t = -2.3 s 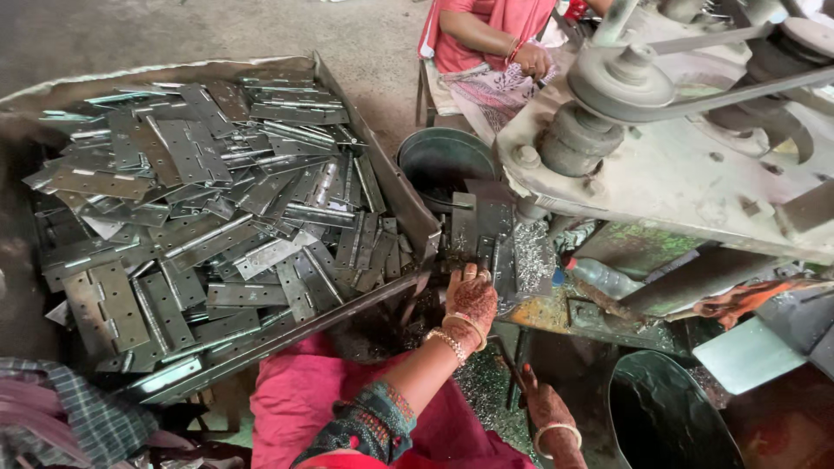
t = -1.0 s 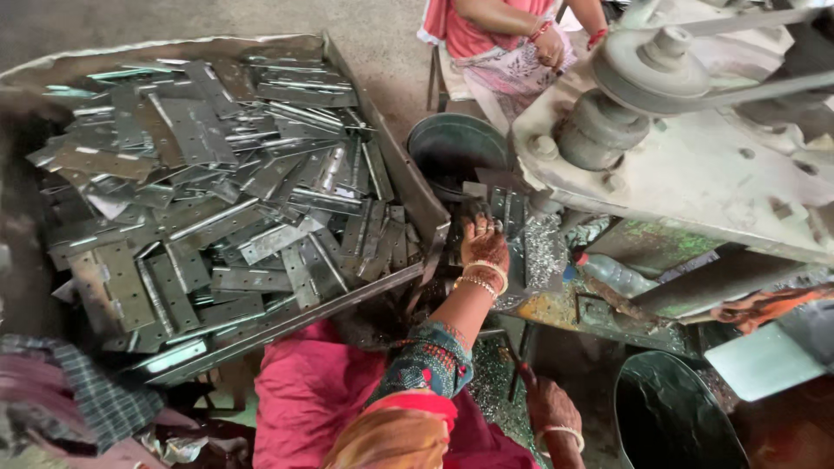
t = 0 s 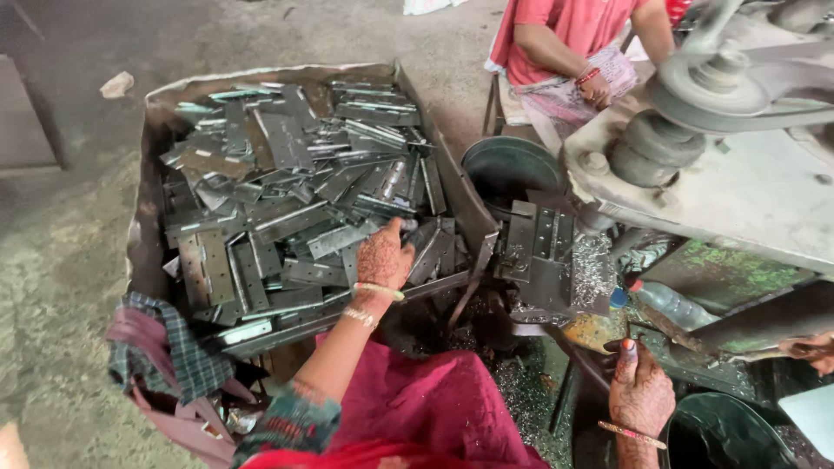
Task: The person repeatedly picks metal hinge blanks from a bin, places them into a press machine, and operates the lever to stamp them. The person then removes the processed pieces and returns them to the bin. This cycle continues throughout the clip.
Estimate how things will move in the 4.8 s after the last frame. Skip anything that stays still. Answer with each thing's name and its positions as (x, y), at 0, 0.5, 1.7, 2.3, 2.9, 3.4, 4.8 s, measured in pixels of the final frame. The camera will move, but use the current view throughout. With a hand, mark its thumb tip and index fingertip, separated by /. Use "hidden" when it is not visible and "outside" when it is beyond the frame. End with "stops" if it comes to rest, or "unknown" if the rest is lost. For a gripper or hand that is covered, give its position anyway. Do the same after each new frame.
metal lever handle: (593, 371) (591, 373) (569, 395) (562, 398) (600, 381) (585, 377) (574, 386)
steel butt hinge: (409, 234) (552, 284) (555, 254) (556, 240) (584, 262) (552, 280) (554, 239)
left hand: (409, 247)/(398, 230) (554, 327)/(573, 310) (546, 298)/(545, 282) (550, 256)/(551, 238) (577, 296)/(579, 280) (547, 312)/(544, 298) (547, 275)/(543, 263)
right hand: (628, 340)/(623, 346) (615, 341)/(622, 354) (587, 397)/(597, 389) (577, 398)/(580, 428) (655, 350)/(644, 357) (615, 360)/(621, 375) (588, 396)/(596, 389)

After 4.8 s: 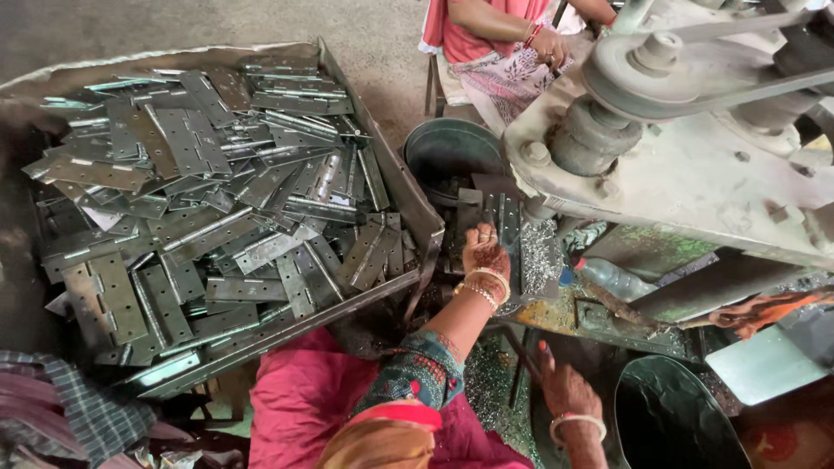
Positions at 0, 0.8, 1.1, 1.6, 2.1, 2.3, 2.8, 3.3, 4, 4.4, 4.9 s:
metal lever handle: (526, 361) (542, 370) (531, 362) (524, 358) (518, 358) (519, 356) (519, 365) (527, 355) (516, 370) (528, 352) (522, 348)
steel butt hinge: (369, 254) (347, 244) (353, 243) (360, 239) (492, 267) (494, 268) (497, 255) (499, 240) (502, 222) (499, 289) (495, 262)
left hand: (495, 258)/(490, 246) (365, 239)/(348, 229) (376, 251)/(346, 222) (379, 248)/(363, 220) (484, 273)/(484, 265) (502, 301)/(494, 291) (489, 298)/(487, 287) (497, 282)/(491, 278) (498, 248)/(496, 231) (497, 304)/(505, 294) (488, 299)/(484, 291)
right hand: (540, 369)/(547, 360) (576, 340)/(581, 340) (548, 345)/(558, 351) (540, 346)/(547, 349) (528, 361)/(540, 369) (527, 356)/(542, 374) (533, 362)/(543, 368) (543, 354)/(551, 380) (529, 372)/(535, 402) (537, 337)/(550, 365) (533, 341)/(545, 372)

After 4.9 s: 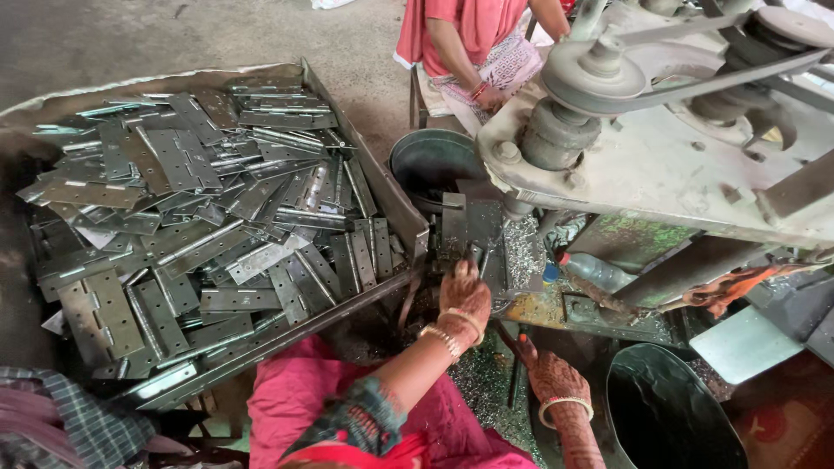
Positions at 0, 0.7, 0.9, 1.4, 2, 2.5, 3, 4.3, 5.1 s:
metal lever handle: (513, 347) (520, 347) (511, 369) (511, 369) (517, 365) (520, 353) (532, 370) (520, 343) (522, 355)
steel butt hinge: (482, 264) (485, 258) (485, 246) (486, 234) (477, 221) (481, 217) (481, 217) (481, 217) hidden
steel butt hinge: (371, 248) (371, 248) (371, 248) (371, 248) (371, 248) (368, 245) (438, 307) (484, 249) (486, 232)
left hand: (479, 302)/(474, 294) (482, 293)/(479, 289) (488, 290)/(485, 287) (486, 266)/(485, 249) (473, 285)/(473, 271) (373, 246)/(350, 225) (420, 301)/(422, 263) (479, 284)/(479, 274) (484, 259)/(480, 247)
right hand: (524, 340)/(539, 370) (536, 348)/(548, 374) (527, 364)/(537, 391) (523, 367)/(534, 390) (530, 354)/(542, 385) (532, 343)/(545, 366) (440, 328)/(443, 305) (539, 354)/(545, 343) (535, 374)/(536, 347)

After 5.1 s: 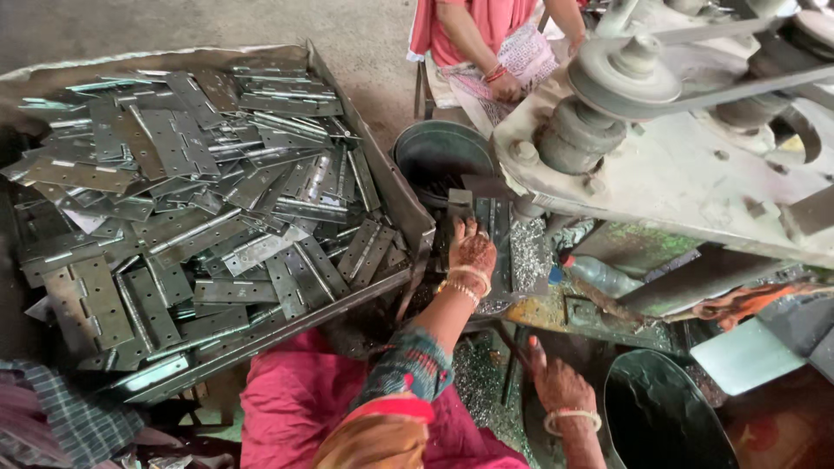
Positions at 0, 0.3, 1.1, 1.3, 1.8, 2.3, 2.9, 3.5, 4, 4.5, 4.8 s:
metal lever handle: (520, 356) (509, 369) (514, 347) (513, 339) (512, 362) (518, 355) (506, 369) (509, 369) (508, 339) (507, 345) (510, 351)
steel butt hinge: (490, 229) (491, 220) (489, 252) (487, 271) (490, 260) (490, 249) (491, 234) (490, 225) (488, 212) stops
steel butt hinge: (366, 251) (366, 251) (366, 251) (366, 251) (366, 251) (366, 251) (366, 251) (366, 251) (352, 237) (384, 269) (485, 267)
left hand: (486, 256)/(483, 244) (489, 248)/(488, 230) (505, 276)/(497, 271) (475, 314)/(472, 304) (481, 306)/(482, 290) (486, 289)/(481, 287) (486, 268)/(485, 254) (481, 268)/(475, 237) (363, 231)/(348, 219) (379, 254)/(378, 251) (477, 278)/(482, 259)
right hand: (532, 374)/(534, 346) (519, 368)/(520, 399) (526, 339)/(537, 366) (522, 331)/(534, 357) (529, 357)/(528, 383) (529, 352)/(538, 381) (518, 364)/(525, 391) (517, 363)/(520, 389) (487, 308)/(499, 336) (507, 333)/(524, 348) (516, 365)/(528, 367)

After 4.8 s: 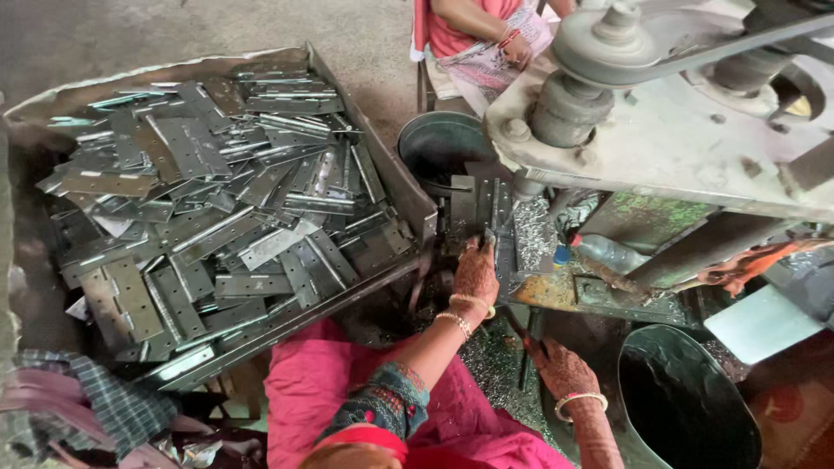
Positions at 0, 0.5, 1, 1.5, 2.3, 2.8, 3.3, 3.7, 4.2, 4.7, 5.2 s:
metal lever handle: (524, 335) (524, 352) (525, 358) (525, 347) (523, 351) (530, 347) (545, 342) (534, 331) (529, 338) (531, 332) (529, 349)
steel butt hinge: (493, 253) (494, 245) (497, 245) (495, 235) (495, 218) (494, 206) (519, 240) (493, 258) (497, 249) (495, 232) (497, 221)
left hand: (486, 265)/(490, 246) (494, 274)/(489, 273) (494, 279)/(492, 267) (494, 270)/(491, 261) (496, 252)/(496, 242) (489, 244)/(488, 222) (524, 253)/(526, 241) (487, 289)/(484, 277) (496, 281)/(490, 274) (493, 269)/(489, 266) (497, 258)/(493, 250)
right hand: (531, 349)/(544, 351) (532, 348)/(546, 368) (534, 351)/(542, 376) (537, 343)/(546, 369) (532, 349)/(539, 385) (544, 336)/(557, 365) (583, 303)/(581, 312) (552, 314)/(559, 320) (539, 327)/(551, 351) (543, 327)/(555, 352) (543, 349)/(550, 334)

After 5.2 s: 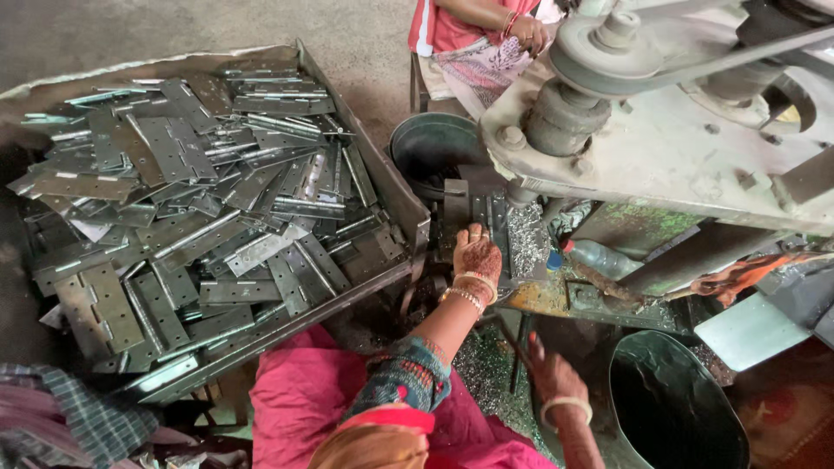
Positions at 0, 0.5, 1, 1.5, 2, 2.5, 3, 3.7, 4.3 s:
metal lever handle: (519, 352) (509, 358) (525, 336) (514, 333) (512, 337) (516, 329) (524, 336) (513, 356) (523, 335)
steel butt hinge: (489, 225) (487, 208) (484, 203) (484, 203) (484, 203) (484, 203) (484, 203) hidden hidden
steel butt hinge: (305, 275) (305, 275) (305, 275) (310, 255) (474, 262) (486, 253) (487, 233) (489, 224) (488, 217)
left hand: (488, 262)/(485, 253) (477, 240)/(474, 237) (381, 258)/(380, 247) (341, 244)/(339, 247) (455, 255)/(466, 239) (485, 277)/(482, 270) (488, 267)/(485, 264) (489, 256)/(488, 248) (484, 261)/(480, 241)
right hand: (533, 352)/(540, 336) (527, 354)/(536, 374) (535, 330)/(545, 327) (523, 337)/(537, 346) (519, 339)/(534, 345) (534, 333)/(548, 346) (539, 335)/(551, 360) (528, 356)/(535, 387) (537, 330)/(551, 357)

